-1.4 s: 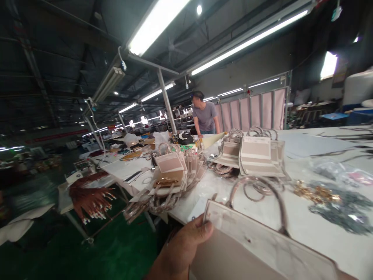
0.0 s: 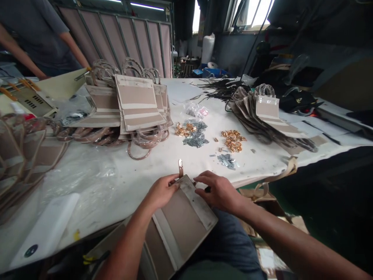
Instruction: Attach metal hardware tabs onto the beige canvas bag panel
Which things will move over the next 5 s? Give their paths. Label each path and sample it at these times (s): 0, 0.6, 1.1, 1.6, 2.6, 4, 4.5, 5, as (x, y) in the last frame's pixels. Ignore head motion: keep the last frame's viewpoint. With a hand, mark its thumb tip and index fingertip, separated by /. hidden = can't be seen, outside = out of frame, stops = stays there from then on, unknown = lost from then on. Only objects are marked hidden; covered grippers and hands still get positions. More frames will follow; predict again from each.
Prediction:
beige canvas bag panel with handle: (172, 229) (168, 233) (157, 237) (166, 228) (173, 216) hidden hidden (161, 226)
left hand: (181, 185)/(184, 177) (178, 188)/(178, 181) (181, 203)/(181, 188) (182, 201)/(182, 187) (179, 200)/(180, 186) unknown
right hand: (200, 192)/(194, 182) (194, 196)/(190, 190) (192, 194)/(189, 189) (193, 193)/(188, 187) (208, 147)/(208, 144) (209, 165)/(210, 164) unknown

